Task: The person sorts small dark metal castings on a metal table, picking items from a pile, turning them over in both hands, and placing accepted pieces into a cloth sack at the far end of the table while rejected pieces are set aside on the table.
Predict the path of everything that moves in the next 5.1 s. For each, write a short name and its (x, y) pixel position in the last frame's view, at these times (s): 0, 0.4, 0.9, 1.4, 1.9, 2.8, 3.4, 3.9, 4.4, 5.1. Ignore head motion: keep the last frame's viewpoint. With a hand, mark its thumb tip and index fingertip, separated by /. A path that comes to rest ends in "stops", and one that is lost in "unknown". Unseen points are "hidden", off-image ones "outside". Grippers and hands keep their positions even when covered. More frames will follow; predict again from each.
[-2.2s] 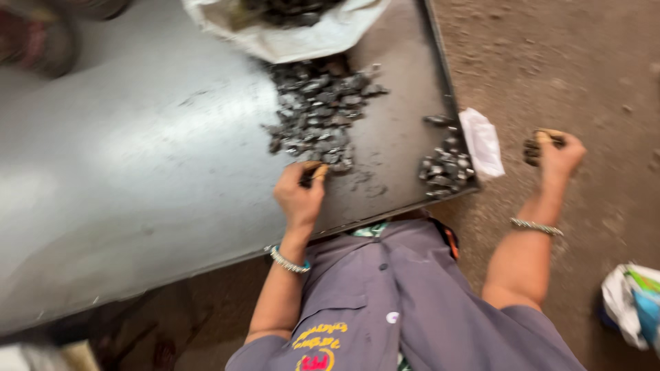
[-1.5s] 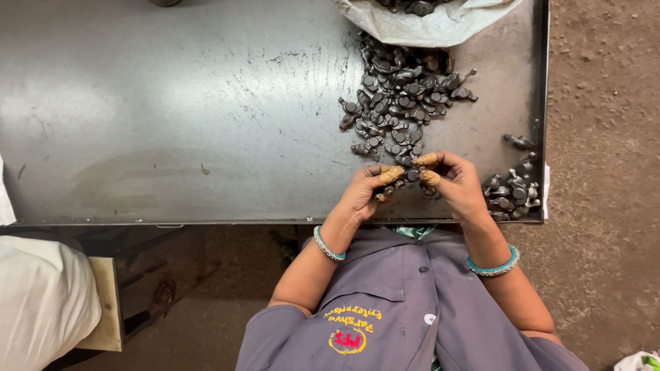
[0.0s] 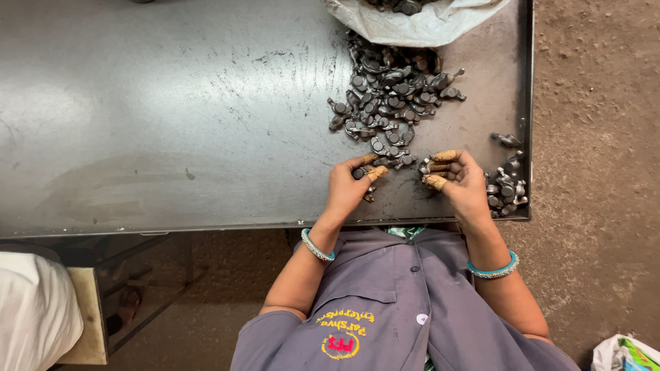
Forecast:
handful of dark metal castings: (363, 175) (363, 180) (387, 190) (383, 191) (362, 179) (370, 183) (374, 184) (381, 189) (354, 190) (363, 189)
small bunch of dark metal castings: (429, 170) (424, 173) (432, 184) (431, 182) hidden hidden (434, 166) (425, 177) (414, 166) (422, 166)
left hand: (382, 170)/(373, 157) (374, 170)/(374, 165) (399, 173)/(400, 167) (388, 163)/(395, 164) (362, 154)/(368, 147) (369, 159)/(381, 156) (378, 166)/(385, 152) (380, 160)/(397, 161) (355, 174)/(365, 166) (362, 171)/(374, 164)
right hand: (432, 176)/(437, 159) (430, 175)/(428, 161) (428, 179)/(433, 167) (416, 186)/(422, 172) (408, 171)/(410, 151) (408, 166)/(394, 142) (444, 155)/(437, 149) (420, 159)/(410, 154) (412, 174)/(406, 152) (428, 173)/(432, 156)

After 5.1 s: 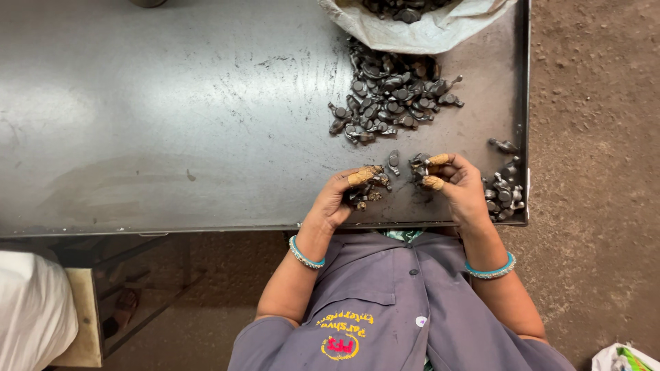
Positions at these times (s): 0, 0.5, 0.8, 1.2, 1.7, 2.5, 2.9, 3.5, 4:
handful of dark metal castings: (362, 193) (392, 191) (425, 54) hidden hidden hidden hidden hidden hidden
handful of dark metal castings: hidden hidden hidden hidden hidden (359, 173) (360, 167) (376, 174) (367, 163)
small bunch of dark metal castings: (421, 171) (423, 181) (455, 163) (419, 161) (426, 167) (404, 168) (422, 172) stops
left hand: (361, 175)/(374, 168) (398, 172)/(408, 163) outside/(438, 13) (421, 59)/(414, 32) (348, 152)/(338, 115) (364, 150)/(365, 146) (373, 152)/(367, 138) (378, 152)/(385, 154) (383, 161)/(377, 144)
right hand: (426, 178)/(431, 161) (410, 186)/(413, 168) (437, 161)/(446, 138) (421, 168)/(420, 144) (432, 168)/(437, 151) (411, 176)/(404, 153) (423, 173)/(428, 157) (409, 167)/(411, 147) (430, 163)/(429, 154)

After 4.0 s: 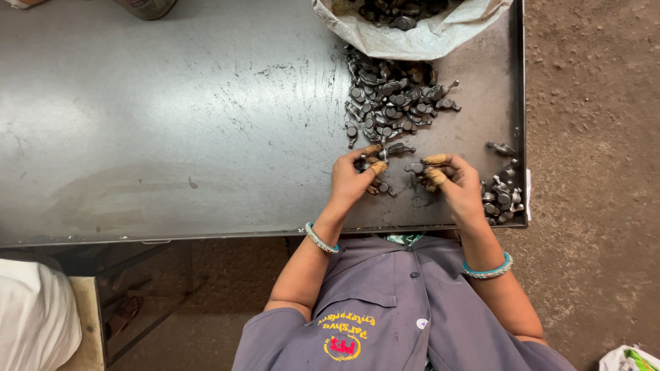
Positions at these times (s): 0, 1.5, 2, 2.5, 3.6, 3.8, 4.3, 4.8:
handful of dark metal castings: (367, 168) (381, 186) (359, 175) (377, 184) hidden hidden hidden hidden
small bunch of dark metal castings: (426, 175) (429, 171) (398, 175) (411, 175) (396, 183) (420, 179) (426, 172) (423, 186)
left hand: (383, 166)/(376, 149) (386, 174)/(391, 171) (350, 149)/(367, 155) (376, 164)/(382, 160) (413, 102)/(401, 80) (380, 156)/(382, 108) (401, 181)/(396, 149) (398, 187)/(402, 176)
right hand: (429, 167)/(428, 158) (438, 165)/(427, 156) (406, 169)/(393, 153) (418, 169)/(410, 154) (400, 189)/(396, 180) (411, 184)/(413, 173) (439, 172)/(438, 159) (427, 177)/(421, 167)

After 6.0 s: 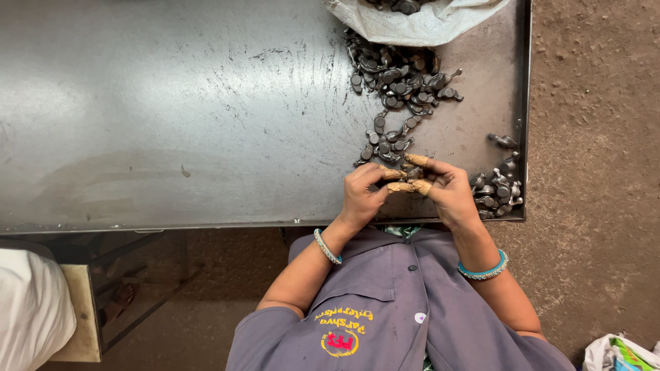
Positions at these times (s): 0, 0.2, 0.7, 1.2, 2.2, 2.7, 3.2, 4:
small bunch of dark metal castings: (421, 178) (423, 178) (431, 182) (606, 197) (484, 176) (428, 167) (445, 166) (405, 162)
left hand: (391, 185)/(394, 172) (393, 181)/(392, 171) (401, 177)/(390, 167) (375, 138)/(374, 119) (369, 170)/(366, 125) (373, 167)/(368, 125) (391, 176)/(373, 141) (366, 156)/(371, 157)
right hand: (415, 184)/(411, 158) (416, 187)/(415, 153) (430, 182)/(433, 168) (610, 171)/(628, 178) (410, 165)/(393, 145) (420, 173)/(425, 156) (457, 147)/(440, 145) (423, 157)/(400, 143)

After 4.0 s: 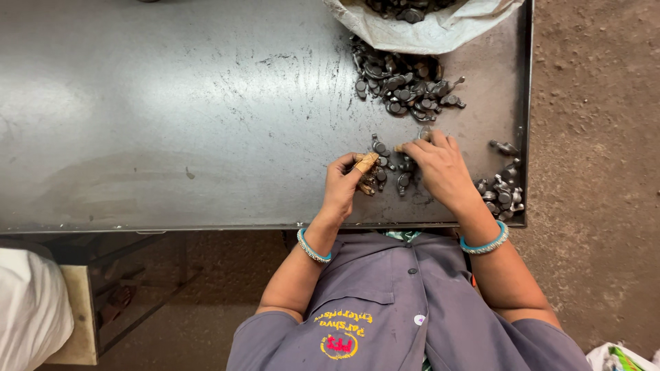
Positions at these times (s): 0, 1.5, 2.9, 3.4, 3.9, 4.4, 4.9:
handful of dark metal castings: (368, 179) (366, 187) (385, 186) (363, 187) (386, 185) (363, 177) (363, 174)
small bunch of dark metal castings: (407, 167) (457, 157) (421, 183) (413, 181) (439, 175) (416, 164) (423, 166)
left hand: (369, 161)/(373, 162) (379, 193)/(381, 181) (379, 157)/(400, 163) (370, 170)/(376, 162) (393, 171)/(399, 162) (367, 153)/(379, 149) (362, 152)/(372, 148)
right hand: (425, 162)/(403, 148) (452, 157)/(457, 140) (421, 176)/(418, 161) (400, 189)/(414, 169) (447, 157)/(433, 153) (410, 170)/(411, 149) (427, 168)/(429, 148)

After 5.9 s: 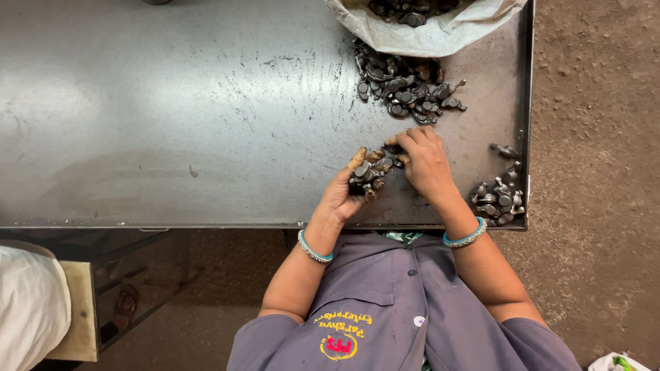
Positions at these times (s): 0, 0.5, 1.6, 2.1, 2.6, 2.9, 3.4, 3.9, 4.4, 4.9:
small bunch of dark metal castings: (397, 156) (423, 166) (470, 185) (603, 205) (589, 213) (567, 169) (491, 170) (427, 171) (428, 181) (426, 183)
pile of dark metal castings: (406, 88) (406, 88) (406, 88) (405, 91) (404, 89) (404, 113) (396, 118) stops
right hand: (408, 154)/(394, 138) (428, 156)/(417, 142) (477, 180)/(472, 163) (593, 187)/(606, 181) (594, 187)/(603, 183) (557, 153)/(566, 143) (411, 150)/(416, 124) (431, 184)/(435, 171) stops

